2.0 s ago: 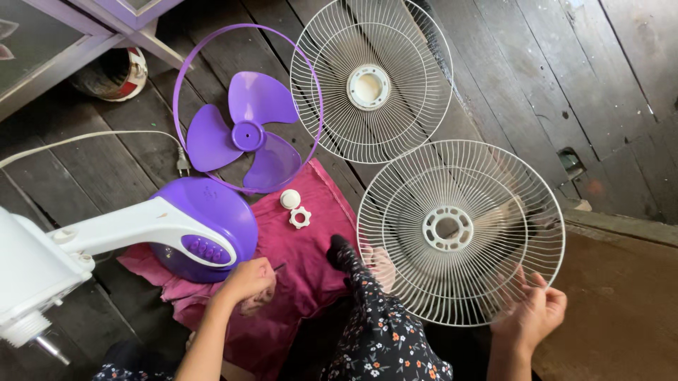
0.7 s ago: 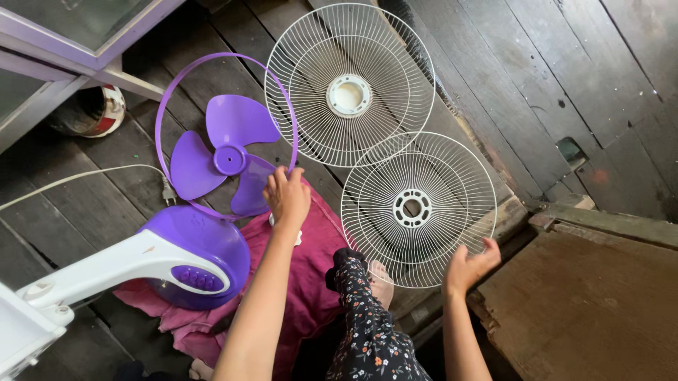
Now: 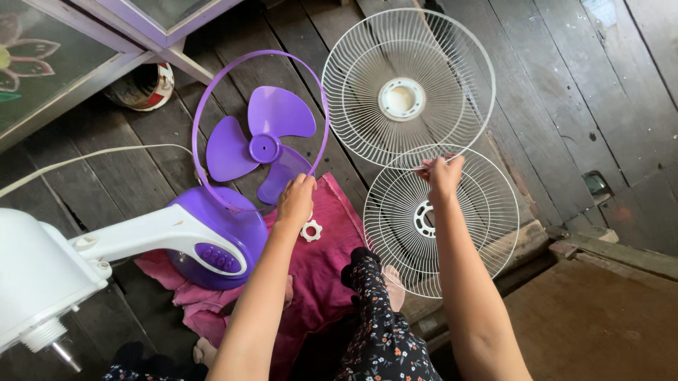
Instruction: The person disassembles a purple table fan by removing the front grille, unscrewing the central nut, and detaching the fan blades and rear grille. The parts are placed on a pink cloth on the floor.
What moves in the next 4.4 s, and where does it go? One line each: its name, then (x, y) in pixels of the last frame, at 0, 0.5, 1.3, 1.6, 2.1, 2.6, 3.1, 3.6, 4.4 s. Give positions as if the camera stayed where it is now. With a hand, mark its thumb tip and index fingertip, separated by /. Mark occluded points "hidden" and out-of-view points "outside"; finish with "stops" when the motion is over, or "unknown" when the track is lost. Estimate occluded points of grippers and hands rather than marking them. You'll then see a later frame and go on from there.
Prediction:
white wire front grille with solid center cap: (406, 93) (466, 77) (290, 210) (264, 258) (281, 275) (286, 273) (283, 268) (276, 291) (254, 310)
purple plastic rim ring: (261, 130) (262, 137) (246, 146) stops
black-handled screwdriver: hidden hidden hidden hidden hidden hidden hidden (356, 234) outside
left hand: (306, 192)/(312, 187) (303, 199)/(310, 192) (240, 300)/(236, 279) (208, 352)/(206, 330) (183, 378)/(188, 356) (178, 374)/(184, 352) (180, 367)/(186, 344) (173, 377)/(182, 357) outside
right hand: (437, 162)/(445, 153) (485, 176)/(497, 163) (362, 206)/(356, 180) (363, 250)/(361, 225) (306, 268)/(314, 257) (286, 265)/(289, 265) (294, 272)/(290, 279) (368, 240)/(353, 246) outside

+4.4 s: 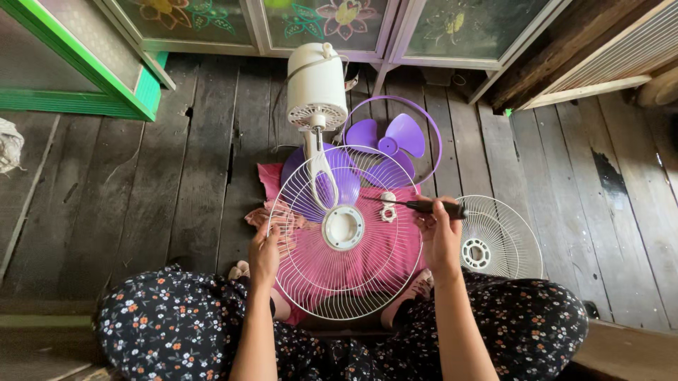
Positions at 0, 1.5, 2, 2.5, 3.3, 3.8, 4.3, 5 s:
white wire front grille with solid center cap: (343, 230) (340, 221) (342, 219) (340, 216) (344, 215) (345, 216) (346, 216) (341, 219)
black-handled screwdriver: (420, 205) (383, 224) (383, 222) (374, 228) (369, 239) stops
left hand: (276, 225)/(283, 219) (278, 224)/(280, 214) (282, 220)/(281, 209) (285, 220)/(282, 205) (290, 222)/(288, 206) (287, 222)/(287, 206) (294, 226)/(296, 208) (295, 226)/(300, 208)
right hand: (436, 205)/(436, 200) (400, 225)/(398, 221) (402, 225)/(400, 221) (395, 232)/(388, 242) (382, 248)/(377, 249) (384, 248)/(374, 252) (374, 252)/(383, 249) (372, 255)/(380, 249)

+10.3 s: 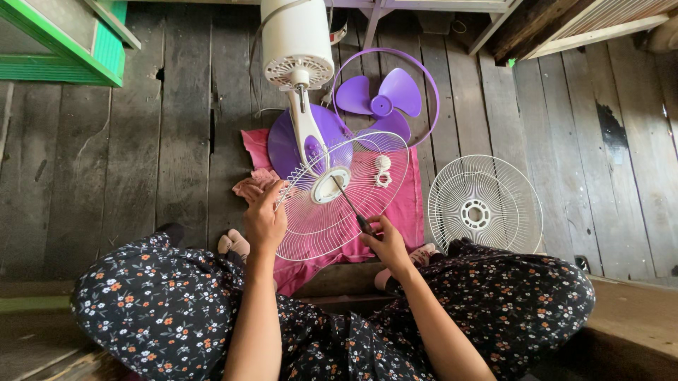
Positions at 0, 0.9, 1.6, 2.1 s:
right hand: (363, 236)/(366, 222) (370, 224)/(368, 221) stops

